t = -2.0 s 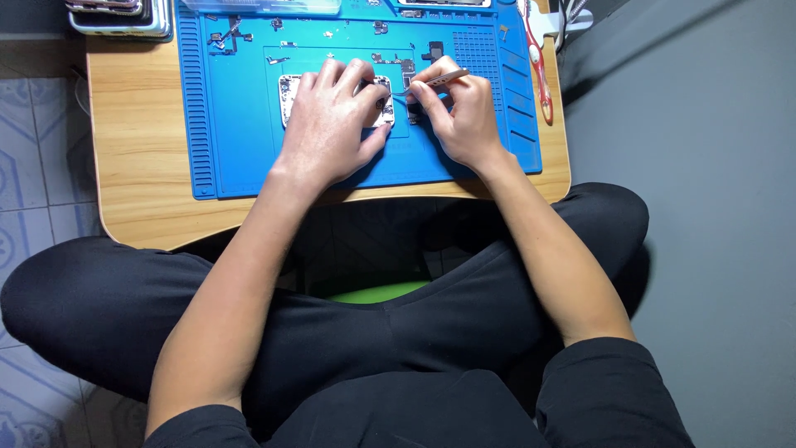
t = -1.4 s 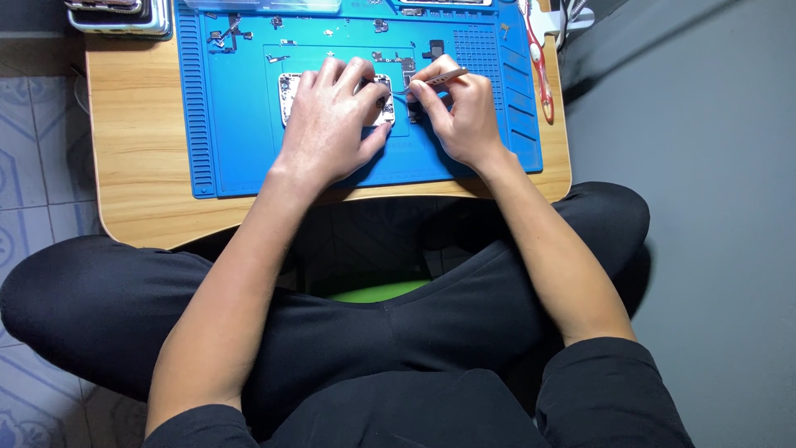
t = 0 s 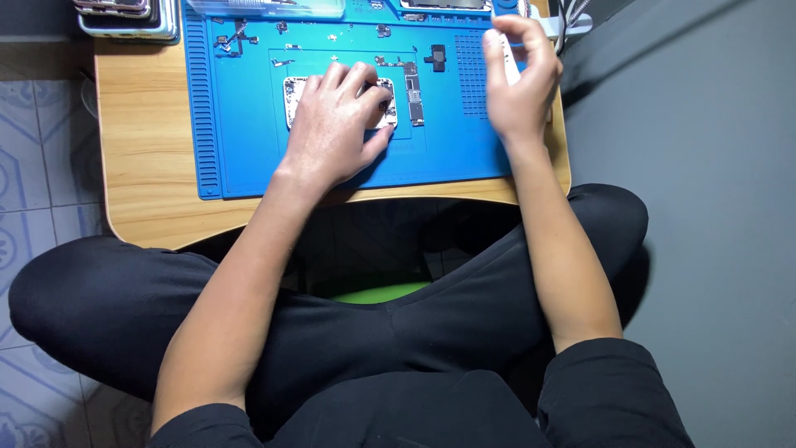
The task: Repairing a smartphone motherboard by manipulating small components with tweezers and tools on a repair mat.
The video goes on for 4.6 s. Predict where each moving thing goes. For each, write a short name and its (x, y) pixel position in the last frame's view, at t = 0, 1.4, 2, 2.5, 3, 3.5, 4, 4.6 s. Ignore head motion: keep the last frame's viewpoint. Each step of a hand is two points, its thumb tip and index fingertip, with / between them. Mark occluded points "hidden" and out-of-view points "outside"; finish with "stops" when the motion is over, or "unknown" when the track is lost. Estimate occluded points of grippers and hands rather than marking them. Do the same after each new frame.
metal tweezers: (507, 56) (490, 51) (488, 60) stops
small blue screwdriver: hidden hidden outside outside outside (468, 43) (455, 51) (436, 41)
right hand: (492, 35)/(495, 21) (490, 64)/(492, 40) outside outside outside (462, 47)/(466, 37) (449, 73)/(464, 15) (418, 68)/(453, 15)

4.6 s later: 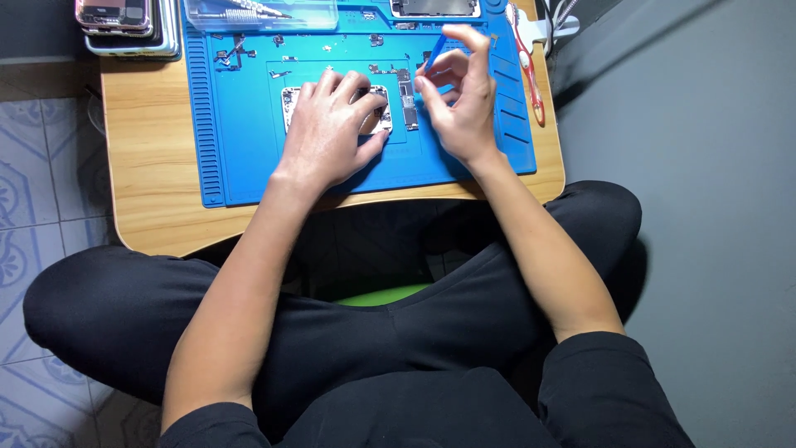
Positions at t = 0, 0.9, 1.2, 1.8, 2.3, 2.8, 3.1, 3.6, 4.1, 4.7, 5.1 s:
small blue screwdriver: (433, 55) (410, 67) (410, 70) (410, 68) (408, 68) (407, 70) (406, 70) (402, 71) (398, 74) (395, 66) (395, 66)
right hand: (416, 80)/(448, 30) (395, 86)/(423, 45) (394, 86)/(421, 46) (393, 85)/(420, 45) (393, 85)/(420, 47) (392, 86)/(417, 48) (392, 86)/(415, 48) (390, 84)/(409, 52) (381, 83)/(388, 55) (401, 62)/(391, 40) (392, 63)/(389, 47)

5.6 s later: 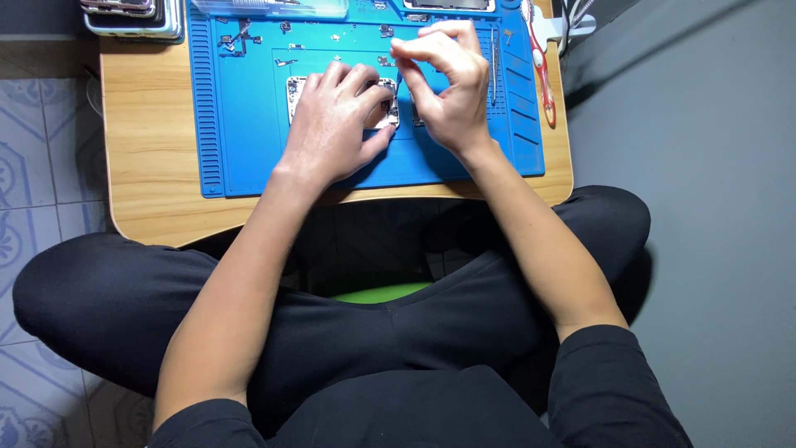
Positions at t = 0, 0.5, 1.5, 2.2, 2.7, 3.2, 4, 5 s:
small blue screwdriver: (399, 66) (406, 64) (403, 64) (402, 64) (407, 59) (404, 64) (407, 62) (446, 47)
right hand: (397, 62)/(391, 49) (397, 60)/(403, 52) (398, 57)/(398, 45) (397, 60)/(395, 48) (394, 60)/(397, 42) (392, 69)/(396, 43) (397, 66)/(401, 42) (429, 48)/(445, 29)

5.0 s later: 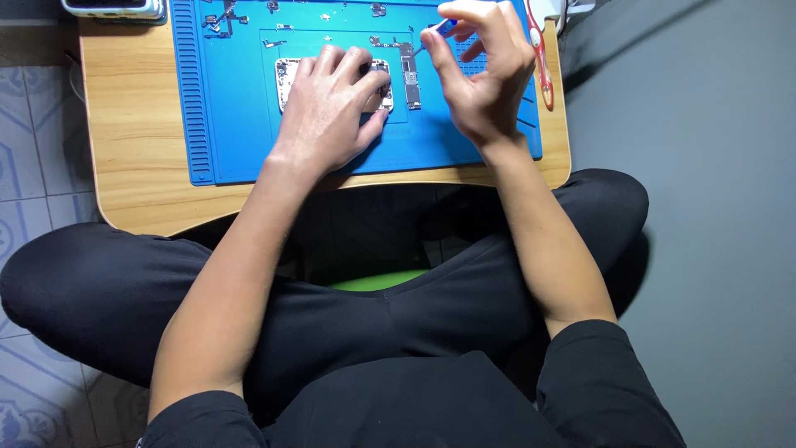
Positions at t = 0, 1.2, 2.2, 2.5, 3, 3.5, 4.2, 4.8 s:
small blue screwdriver: (440, 31) (443, 32) (445, 31) (446, 32) (446, 35) (446, 36) (446, 36) (430, 51)
left hand: (380, 104)/(376, 75) (376, 101)/(373, 70) (380, 98)/(373, 74) (378, 98)/(373, 71) (378, 99)/(373, 71) (378, 98)/(373, 67) (378, 100)/(374, 69) (402, 98)/(394, 65)
right hand: (423, 31)/(440, 12) (423, 35)/(446, 12) (424, 33)/(446, 12) (424, 33)/(445, 12) (426, 36)/(446, 17) (425, 37)/(444, 19) (422, 37)/(445, 17) (406, 56)/(426, 34)

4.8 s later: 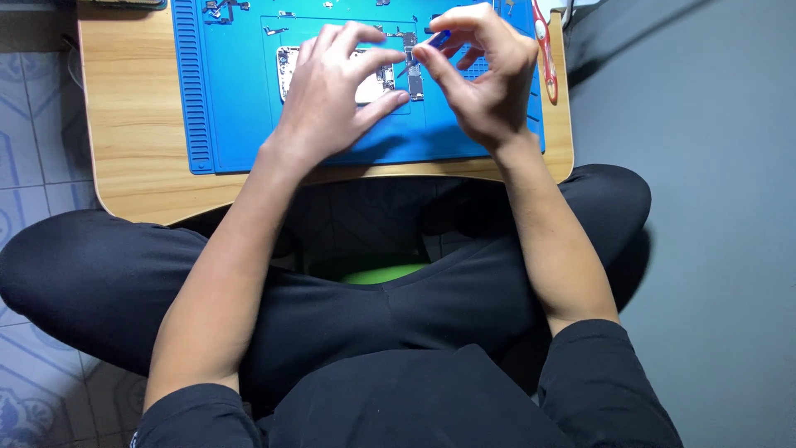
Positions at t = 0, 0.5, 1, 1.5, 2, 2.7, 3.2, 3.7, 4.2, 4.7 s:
small blue screwdriver: (437, 42) (430, 44) (422, 66) (417, 66) (427, 56) (423, 50) (418, 55) (419, 30) stops
left hand: (407, 91)/(399, 57) (386, 56)/(386, 53) (392, 62)/(384, 63) (390, 65)/(385, 72) (389, 61)/(385, 61) (374, 48)/(368, 56) (357, 38)/(354, 43) (351, 58)/(364, 46) (341, 42)/(363, 27) (341, 49)/(369, 22)
right hand: (412, 47)/(433, 25) (418, 42)/(438, 35) (423, 40)/(433, 89) (409, 64)/(427, 67) (409, 55)/(410, 74) (411, 62)/(418, 48) (413, 61)/(418, 52) (428, 40)/(432, 36) stops

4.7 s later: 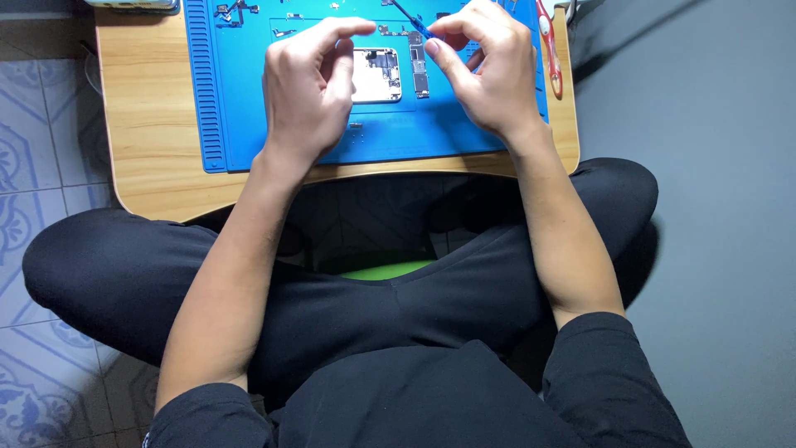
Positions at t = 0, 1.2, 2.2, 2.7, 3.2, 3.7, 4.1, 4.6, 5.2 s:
left hand: (345, 50)/(372, 23) (348, 45)/(380, 82) (445, 118)/(448, 168) (458, 100)/(437, 169) (416, 71)/(417, 61) (399, 57)/outside (372, 56)/(417, 25) (347, 47)/outside (353, 23)/(428, 54)

